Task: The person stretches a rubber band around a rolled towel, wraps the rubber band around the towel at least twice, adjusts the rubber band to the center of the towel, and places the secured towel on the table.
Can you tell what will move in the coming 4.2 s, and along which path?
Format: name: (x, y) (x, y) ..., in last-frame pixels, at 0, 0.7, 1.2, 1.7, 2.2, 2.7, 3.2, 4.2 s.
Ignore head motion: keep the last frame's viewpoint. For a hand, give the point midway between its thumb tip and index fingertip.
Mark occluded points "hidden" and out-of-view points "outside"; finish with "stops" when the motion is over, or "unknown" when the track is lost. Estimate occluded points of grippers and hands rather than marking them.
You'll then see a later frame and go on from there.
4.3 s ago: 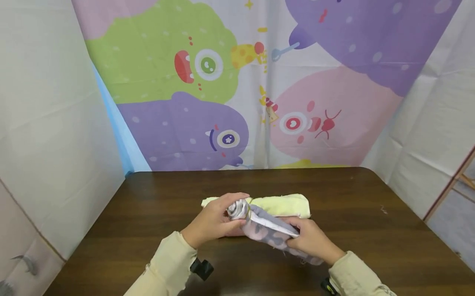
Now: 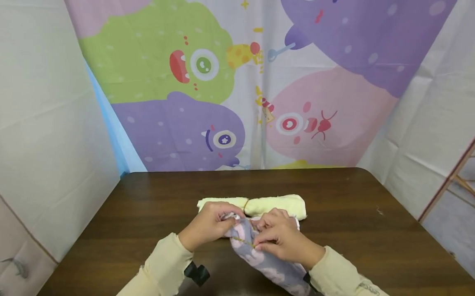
rolled gray towel with pink pattern: (267, 257) (261, 245) (266, 242) (266, 254) (268, 256) (267, 260) (267, 261) (255, 247)
tan rubber band: (244, 242) (252, 234) (252, 226) (251, 236) (248, 239) (244, 242) (246, 243) (249, 247)
left hand: (236, 214) (234, 203) (242, 213) (243, 228) (239, 225) (240, 231) (242, 226) (229, 217)
right hand: (252, 243) (253, 229) (259, 225) (260, 235) unknown

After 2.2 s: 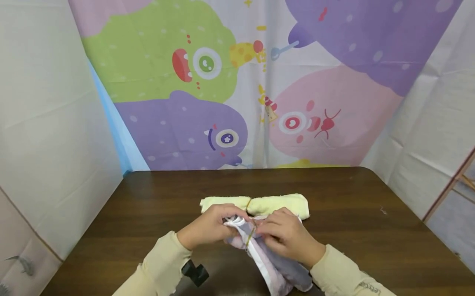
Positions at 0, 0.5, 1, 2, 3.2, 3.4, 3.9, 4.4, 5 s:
rolled gray towel with pink pattern: (271, 256) (270, 259) (270, 260) (258, 247) (262, 253) (264, 257) (261, 253) (257, 258) (251, 256)
tan rubber band: (251, 239) (247, 242) (249, 243) (252, 247) (258, 249) (259, 253) (253, 249) (250, 250) (244, 253)
left hand: (242, 224) (243, 230) (245, 226) (232, 217) (240, 211) (242, 220) (236, 217) (236, 221) (234, 216)

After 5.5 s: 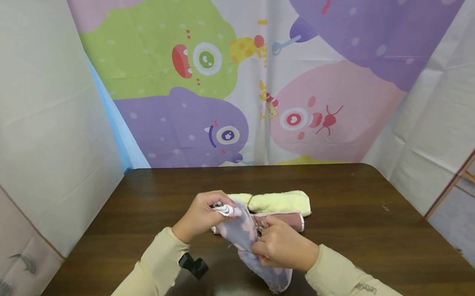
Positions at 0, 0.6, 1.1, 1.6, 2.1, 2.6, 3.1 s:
rolled gray towel with pink pattern: (252, 247) (257, 231) (259, 230) (260, 232) (262, 242) stops
tan rubber band: (253, 247) (265, 233) (267, 229) (264, 231) (261, 240) stops
left hand: (232, 209) (228, 203) (225, 213) (222, 225) (219, 229) (203, 210) (182, 210)
right hand: (259, 247) (255, 230) (274, 230) (277, 227) (277, 223) (311, 202) (325, 211)

